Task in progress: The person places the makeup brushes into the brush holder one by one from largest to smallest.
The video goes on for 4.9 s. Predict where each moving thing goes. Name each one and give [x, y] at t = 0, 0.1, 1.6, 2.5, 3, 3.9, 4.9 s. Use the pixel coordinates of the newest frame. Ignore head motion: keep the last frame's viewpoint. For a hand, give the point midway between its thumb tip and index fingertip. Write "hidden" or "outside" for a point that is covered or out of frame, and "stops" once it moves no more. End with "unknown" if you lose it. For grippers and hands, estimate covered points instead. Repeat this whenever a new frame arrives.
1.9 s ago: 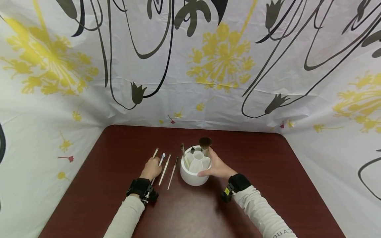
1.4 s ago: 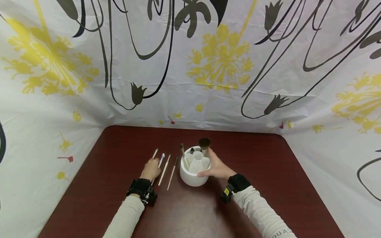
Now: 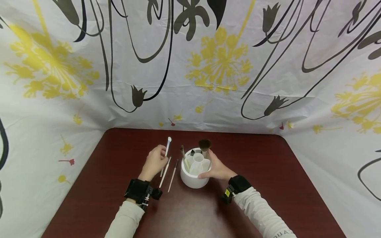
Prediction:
pale lavender makeup brush: [166, 156] [167, 155] [179, 148] [180, 153] [180, 156] [184, 160] [190, 145]
left hand: [168, 154] [169, 153] [179, 146] [180, 151] [180, 154] [183, 160] [163, 158]

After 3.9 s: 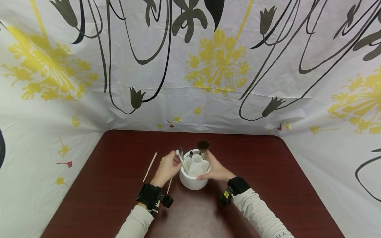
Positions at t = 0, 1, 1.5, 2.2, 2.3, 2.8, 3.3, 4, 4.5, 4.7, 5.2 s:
pale lavender makeup brush: [182, 161] [189, 145] stops
cream brush with light bristles: [150, 167] [150, 167] [150, 167] [150, 167] [150, 167] [152, 161] [151, 161] [152, 161] [154, 159] [156, 158] [164, 151]
left hand: [182, 162] [162, 159] [159, 161] [153, 165] [153, 165] [152, 164] [152, 165] [153, 166] [157, 163] [158, 162] [165, 155]

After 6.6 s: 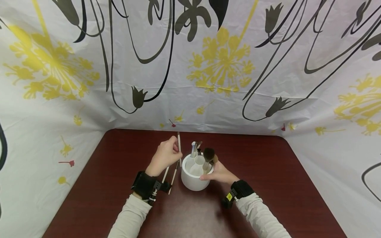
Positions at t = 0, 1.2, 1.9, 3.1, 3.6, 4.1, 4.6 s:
cream brush with light bristles: [180, 149] [184, 152] [184, 154] [185, 157] stops
left hand: [180, 151] [185, 152] [185, 154] [180, 154] [174, 157] [172, 162] [170, 165]

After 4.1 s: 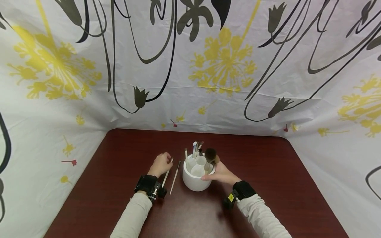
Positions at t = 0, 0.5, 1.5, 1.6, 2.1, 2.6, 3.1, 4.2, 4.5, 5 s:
cream brush with small dark tip: [167, 173] [167, 173] [167, 172] [167, 172] [167, 172] [170, 169] [173, 166] [178, 159] [179, 157] [183, 154]
left hand: [173, 162] [171, 165] [171, 167] [171, 167] [171, 166] [175, 163] [177, 159] [180, 152] [181, 151] [184, 149]

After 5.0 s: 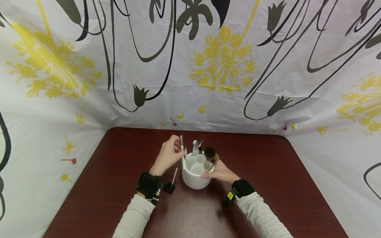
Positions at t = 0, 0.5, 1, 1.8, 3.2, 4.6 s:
cream brush with small dark tip: [183, 153] [185, 151] [185, 153] [187, 155] [190, 158] [186, 156]
left hand: [183, 147] [185, 146] [186, 149] [189, 151] [192, 151] [179, 157]

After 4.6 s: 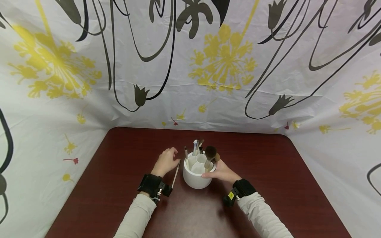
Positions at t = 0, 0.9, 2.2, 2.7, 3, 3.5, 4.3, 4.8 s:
thin eyeliner brush: [176, 175] [176, 175] [176, 175] [176, 175] [174, 174] [173, 169] [174, 161] [175, 158]
left hand: [180, 157] [180, 162] [180, 169] [180, 169] [179, 167] [178, 162] [178, 155] [178, 152]

